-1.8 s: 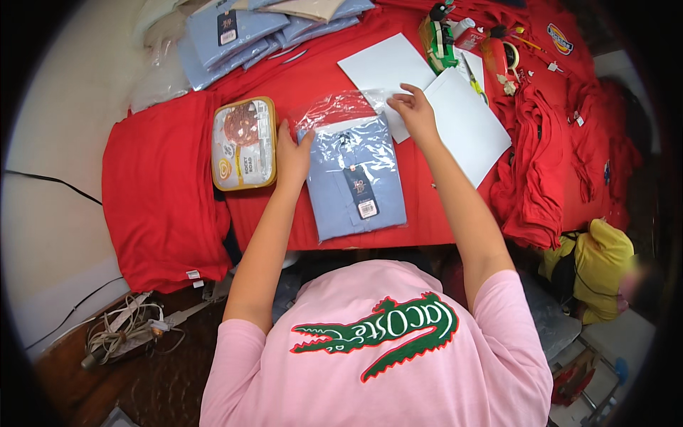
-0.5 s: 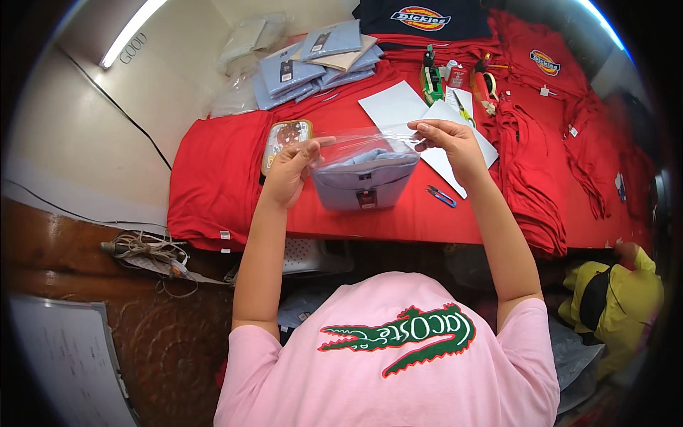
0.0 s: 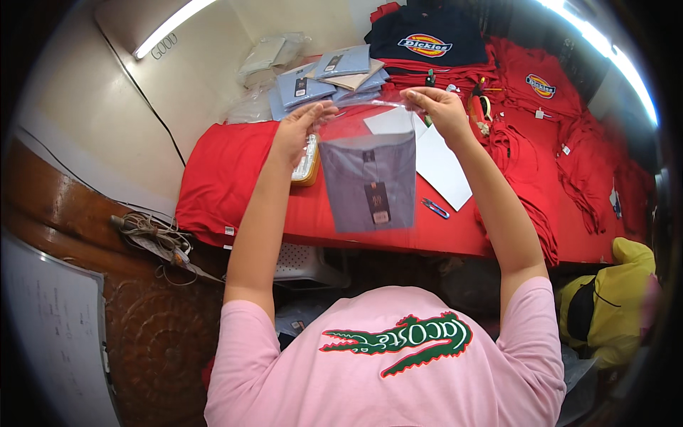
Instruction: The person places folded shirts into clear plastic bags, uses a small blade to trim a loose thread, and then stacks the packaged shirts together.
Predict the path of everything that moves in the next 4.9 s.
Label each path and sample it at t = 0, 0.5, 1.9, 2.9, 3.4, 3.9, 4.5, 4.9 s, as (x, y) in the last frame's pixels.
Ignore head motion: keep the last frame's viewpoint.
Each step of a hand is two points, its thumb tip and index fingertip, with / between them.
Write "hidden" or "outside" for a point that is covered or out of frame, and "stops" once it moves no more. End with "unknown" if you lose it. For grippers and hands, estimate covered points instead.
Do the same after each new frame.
light blue shirt in clear bag: (369, 181) (376, 187) (381, 193) (380, 193) (381, 194) stops
left hand: (317, 108)/(329, 105) (347, 226)/(350, 220) unknown
right hand: (412, 94)/(405, 94) (412, 233)/(405, 229) (386, 249)/(385, 242) (372, 271)/(369, 265) (428, 252)/(409, 237) (419, 226)/(416, 225) (403, 199)/(404, 181) (389, 208)/(389, 186)

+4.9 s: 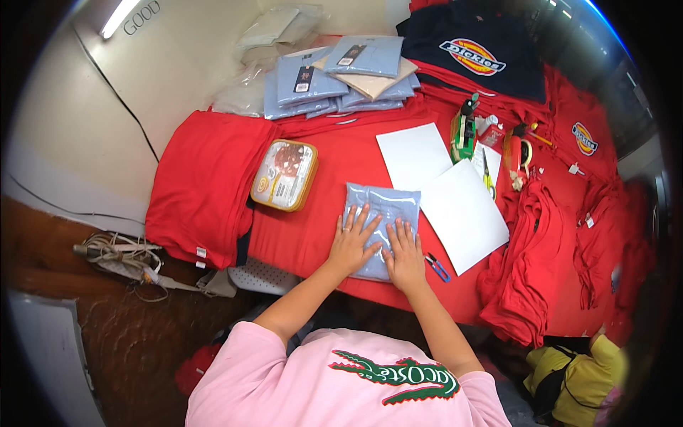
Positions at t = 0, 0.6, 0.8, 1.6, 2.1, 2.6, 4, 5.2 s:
white paper sheets: (444, 195) (444, 195) (444, 195) (438, 167) (441, 130) (318, 37) (268, 27) (268, 27)
single clear plastic bag: hidden hidden hidden hidden hidden hidden (298, 47) (229, 50)
left hand: (382, 245)/(381, 217) (377, 235)/(375, 206) (370, 198)/(359, 174) (405, 152)/(402, 157) (403, 121)/(401, 107) (225, 132)/(223, 129) (235, 107)/(233, 107) (225, 98)/(232, 103)
right hand: (385, 253)/(391, 227) (394, 247)/(403, 222) (444, 225)/(464, 205) (466, 175)/(474, 164) (454, 178)/(466, 165) (335, 42)/(340, 40) (248, 89)/(258, 87) (255, 63)/(248, 58)

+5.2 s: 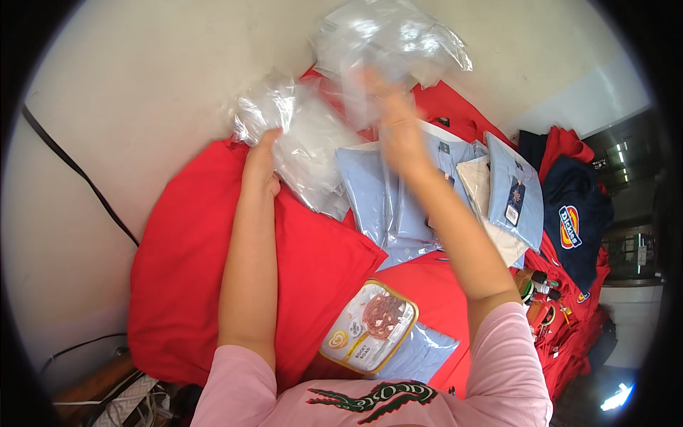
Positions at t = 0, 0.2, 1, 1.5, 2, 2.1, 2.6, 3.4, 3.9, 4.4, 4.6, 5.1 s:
bunch of clear plastic bags: (297, 144) (303, 140) (273, 87) (454, 292) (473, 374) (471, 375) (476, 375) (491, 358) (467, 352) (468, 348) (461, 344) (470, 337)
single clear plastic bag: (368, 64) (325, 129) hidden hidden hidden hidden hidden hidden hidden hidden hidden hidden
left hand: (279, 126)/(280, 129) (274, 120)/(279, 122) (218, 102)/(227, 88) (446, 313)/(445, 286) (469, 366)/(466, 353) (471, 368)/(466, 357) (485, 384)/(476, 353) (442, 351)/(460, 332) (429, 374)/(447, 363) (451, 355)/(440, 343) (447, 355)/(440, 335) (463, 346)/(463, 326)
right hand: (383, 112)/(369, 87) (310, 179)/(289, 161) (401, 55)/(396, 52) (491, 306)/(486, 291) (497, 388)/(481, 374) (481, 387)/(470, 375) (473, 382)/(476, 370) (466, 380)/(473, 370) (449, 378)/(456, 365) (460, 382)/(470, 371) (455, 370)/(463, 357) (480, 343)/(484, 332)

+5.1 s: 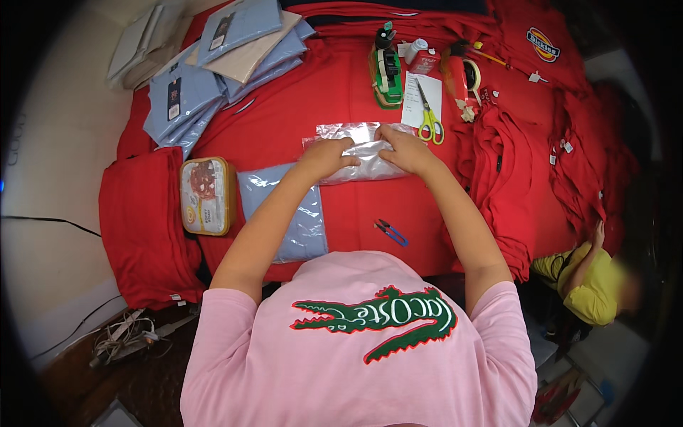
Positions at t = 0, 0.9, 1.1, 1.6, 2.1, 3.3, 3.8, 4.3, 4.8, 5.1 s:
light blue shirt in clear bag: (284, 212) (284, 212) (284, 212) (284, 212) (284, 212) (284, 212) (277, 214) (300, 225) (350, 178) (347, 170)
bunch of clear plastic bags: (363, 154) (376, 171) (367, 175) (326, 187) (214, 247) (336, 285) (400, 271) (397, 268) (408, 303) (408, 296)
bagged blue and cream shirt pair: (240, 31) (240, 31) (240, 31) (240, 31) (240, 31) (240, 31) (240, 31) (240, 31) (247, 43) (242, 55)
left hand: (358, 167)/(350, 147) (363, 176)/(353, 158) (365, 181)/(354, 167) (338, 194)/(330, 167) (217, 245)/(214, 227) (372, 371)/(383, 358) (267, 236)/(240, 218) (247, 119)/(254, 125) (252, 67)/(253, 70) (238, 62)/(246, 58)
right hand: (382, 154)/(380, 139) (384, 175)/(399, 173) (370, 166)/(384, 163) (334, 176)/(331, 169) (346, 186)/(344, 179) (318, 170)/(326, 170) (298, 190)/(303, 151) (317, 204)/(318, 187) (359, 224)/(361, 219) (387, 194)/(387, 189)

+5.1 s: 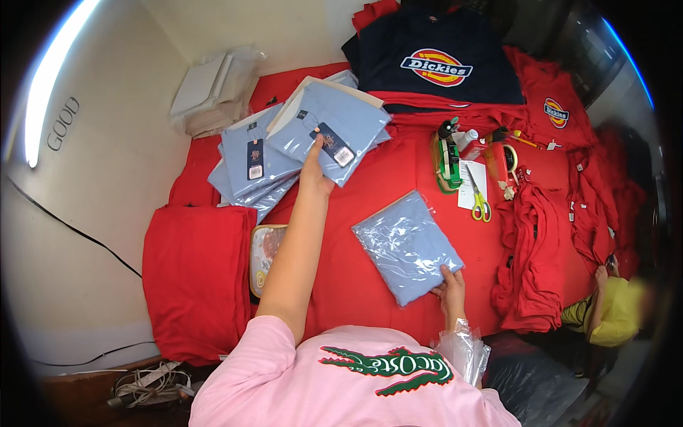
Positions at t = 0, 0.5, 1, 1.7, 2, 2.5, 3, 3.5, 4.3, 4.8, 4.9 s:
light blue shirt in clear bag: (408, 247) (409, 252) (405, 233) (371, 277) (367, 265) (374, 277) (378, 279) (375, 275) hidden hidden hidden
bunch of clear plastic bags: (463, 354) (473, 345) (494, 361) (484, 337) (480, 333) (488, 342) (485, 333) (488, 332) (485, 335) stops
bagged blue and cream shirt pair: (329, 130) (345, 158) (355, 286) (353, 230) (375, 321) (362, 228) (360, 230) hidden hidden hidden hidden
light blue shirt in clear bag: hidden (335, 124) (335, 124) (335, 124) (335, 124) (335, 124) (335, 124) (333, 115) (380, 281) stops
light blue shirt in clear bag: (259, 153) (259, 153) (259, 153) (259, 153) (259, 153) (259, 153) (259, 153) (259, 153) (259, 153) (261, 133) (255, 123)
left hand: (322, 136)/(325, 132) (332, 172)/(330, 165) (341, 283)/(344, 274) (357, 288)/(339, 272) (309, 279)/(339, 272) (348, 282)/(343, 273) (348, 279)/(324, 246) (323, 141)/(332, 110) (343, 262)/(343, 238) (256, 143)/(256, 123) (244, 139)/(245, 112)
right hand: (445, 267)/(442, 263) (449, 256)/(446, 249) (451, 269)/(446, 254) (404, 264)/(405, 251) (396, 258)/(390, 251) (420, 275)/(409, 279) (397, 273)/(404, 252) (392, 272)/(401, 253) (402, 268)/(403, 253) (400, 263)/(402, 253) (400, 263)/(401, 253)

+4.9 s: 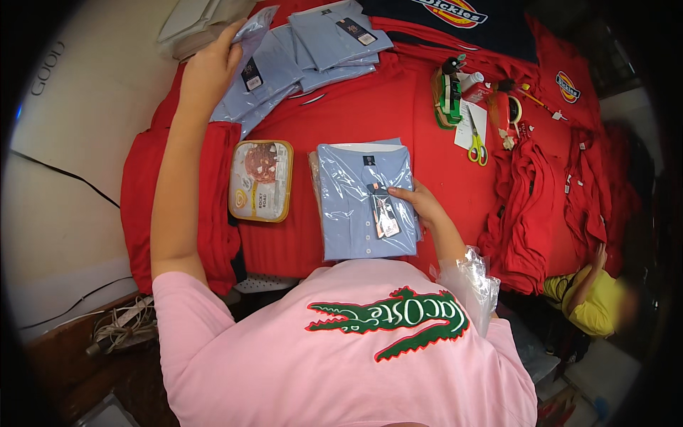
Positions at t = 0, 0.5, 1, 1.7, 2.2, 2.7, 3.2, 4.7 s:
bunch of clear plastic bags: (470, 286) (466, 284) (474, 299) (476, 289) (476, 278) (470, 279) (476, 293) (456, 290)
light blue shirt in clear bag: (366, 201) (368, 213) (341, 228) (341, 228) (341, 228) (341, 228) (341, 228) (381, 197)
light blue shirt in clear bag: (252, 30) (377, 176) (389, 213) (373, 202) (377, 202) (372, 202) (375, 146) (247, 70)
left hand: (238, 45)/(243, 20) (318, 182)/(349, 144) (356, 151)/(365, 127) (338, 207)/(319, 197) (354, 185)/(321, 179) (358, 172)/(344, 126) (333, 149)/(329, 129) (329, 41)/(329, 43)
right hand: (390, 190)/(392, 182) (390, 181)/(390, 181) (415, 196)/(399, 170) (416, 178)/(430, 164) (400, 195)/(396, 193) (399, 177)/(418, 136) (478, 175)/(441, 161) (401, 205)/(407, 188)

